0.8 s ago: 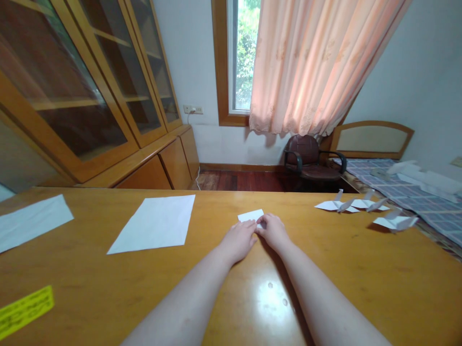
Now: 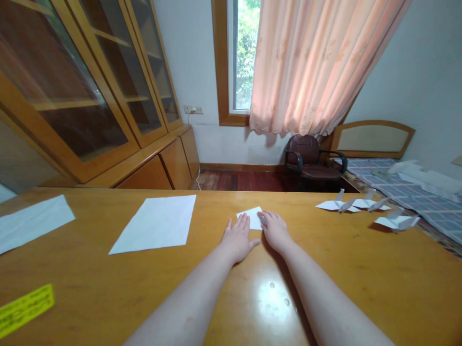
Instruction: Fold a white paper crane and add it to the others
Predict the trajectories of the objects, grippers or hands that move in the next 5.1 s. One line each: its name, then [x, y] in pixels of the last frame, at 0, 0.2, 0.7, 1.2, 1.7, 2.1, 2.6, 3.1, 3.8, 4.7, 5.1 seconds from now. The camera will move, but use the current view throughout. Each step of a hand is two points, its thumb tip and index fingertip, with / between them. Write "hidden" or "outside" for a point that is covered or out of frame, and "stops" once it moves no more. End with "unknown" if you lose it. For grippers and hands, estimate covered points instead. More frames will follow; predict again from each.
right hand: [264, 225]/[259, 214] [265, 224]/[262, 212] [270, 222]/[273, 212] [261, 222]/[261, 216] [263, 224]/[264, 211] [265, 222]/[267, 210] [264, 218]/[263, 219] [257, 225]/[255, 225] [262, 224]/[257, 223] [255, 229]/[253, 224] [253, 233]/[252, 217]

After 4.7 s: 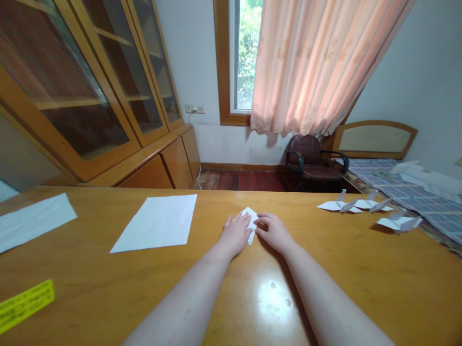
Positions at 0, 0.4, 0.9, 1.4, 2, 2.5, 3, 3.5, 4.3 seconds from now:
partly folded white origami paper: [250, 223] [251, 223] [259, 222] [261, 222] [263, 220] [263, 219] [261, 220] [266, 217] [268, 216]
left hand: [251, 229]/[253, 217] [249, 229]/[248, 217] [258, 236]/[257, 225] [257, 236]/[259, 224] [252, 229]/[255, 223] [249, 227]/[254, 226] [250, 227]/[255, 226] [250, 226]/[255, 221] [251, 226]/[251, 227]
right hand: [256, 229]/[254, 224] [255, 233]/[253, 216] [264, 223]/[264, 224] [266, 221]/[266, 224] [272, 219]/[271, 222] [272, 219]/[271, 222] [269, 220]/[262, 213] [257, 228]/[251, 220] [256, 227]/[251, 224]

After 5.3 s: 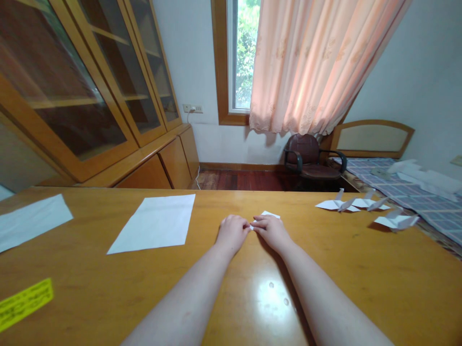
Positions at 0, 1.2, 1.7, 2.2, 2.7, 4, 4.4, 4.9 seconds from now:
partly folded white origami paper: [268, 215] [271, 215] [271, 214] [271, 214] [271, 215] [264, 222] [264, 224] [260, 226]
left hand: [250, 228]/[249, 229] [252, 230]/[255, 229] [255, 235]/[256, 230] [252, 229]/[250, 232] [253, 233]/[260, 229] [261, 242]/[269, 237] [261, 242]/[269, 238] [259, 240]/[263, 224]
right hand: [254, 228]/[250, 225] [257, 224]/[254, 223] [258, 224]/[254, 222] [259, 224]/[254, 222] [259, 224]/[254, 222] [266, 220]/[274, 209] [271, 217]/[279, 209] [265, 220]/[265, 211]

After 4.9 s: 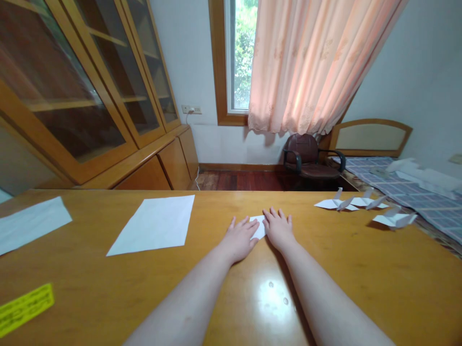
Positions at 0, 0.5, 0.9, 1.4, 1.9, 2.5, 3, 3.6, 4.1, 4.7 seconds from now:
partly folded white origami paper: [259, 226] [254, 227] [253, 231] [253, 231] [254, 232] [253, 233] [254, 234] [255, 234] [255, 230] [256, 227]
left hand: [258, 240]/[262, 224] [253, 233]/[254, 222] [252, 232]/[253, 225] [252, 232]/[253, 225] [250, 230]/[250, 218] [250, 230]/[248, 219] [250, 232]/[251, 217] [249, 223]/[255, 220] [246, 214]/[251, 218] [251, 220]/[251, 214]
right hand: [265, 220]/[264, 211] [260, 222]/[264, 212] [259, 223]/[256, 222] [259, 223]/[258, 224] [260, 223]/[258, 220] [257, 226]/[257, 221] [257, 228]/[258, 219] [257, 222]/[256, 221] [262, 219]/[259, 218] [262, 215]/[259, 210]

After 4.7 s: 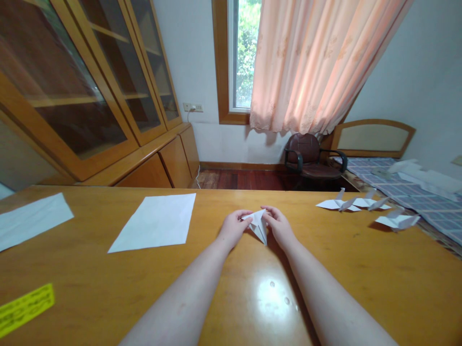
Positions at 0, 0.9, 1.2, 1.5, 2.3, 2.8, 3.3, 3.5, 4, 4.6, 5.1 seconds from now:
partly folded white origami paper: [258, 226] [261, 231] [263, 230] [264, 229] [260, 224] [256, 222] [254, 224] [256, 222] [258, 221] [259, 218] [256, 217]
left hand: [252, 219]/[253, 213] [257, 223]/[254, 224] [255, 221]/[252, 225] [254, 220]/[252, 225] [249, 216]/[252, 215] [250, 214]/[252, 220] [248, 214]/[245, 206] [246, 214]/[241, 204] [254, 220]/[253, 216] [253, 224]/[255, 216] [252, 223]/[253, 207]
right hand: [264, 214]/[261, 210] [257, 220]/[260, 223] [266, 212]/[267, 222] [267, 211]/[268, 220] [260, 219]/[256, 218] [257, 222]/[254, 220] [256, 225]/[252, 221] [256, 223]/[253, 217] [258, 219]/[256, 218] [265, 212]/[268, 203] [259, 217]/[262, 205]

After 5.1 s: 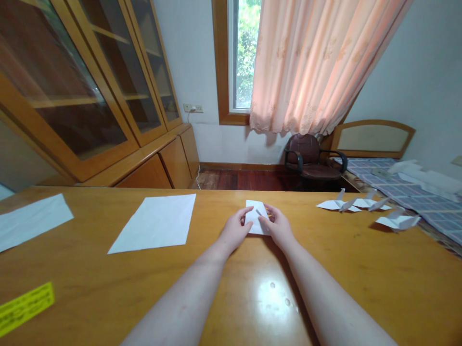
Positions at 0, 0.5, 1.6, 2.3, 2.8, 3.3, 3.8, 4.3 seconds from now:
partly folded white origami paper: [256, 217] [256, 217] [255, 225] [255, 222] [254, 223] [254, 223] [256, 227] [256, 230]
left hand: [252, 224]/[253, 208] [248, 216]/[249, 207] [245, 225]/[247, 212] [261, 239]/[262, 229] [254, 233]/[260, 230] [248, 221]/[250, 224] [252, 223]/[251, 227] [251, 221]/[251, 222]
right hand: [260, 218]/[263, 205] [266, 212]/[263, 214] [264, 220]/[259, 219] [263, 221]/[260, 216] [262, 218]/[260, 217] [260, 219]/[256, 221] [262, 217]/[261, 223] [257, 223]/[258, 218]

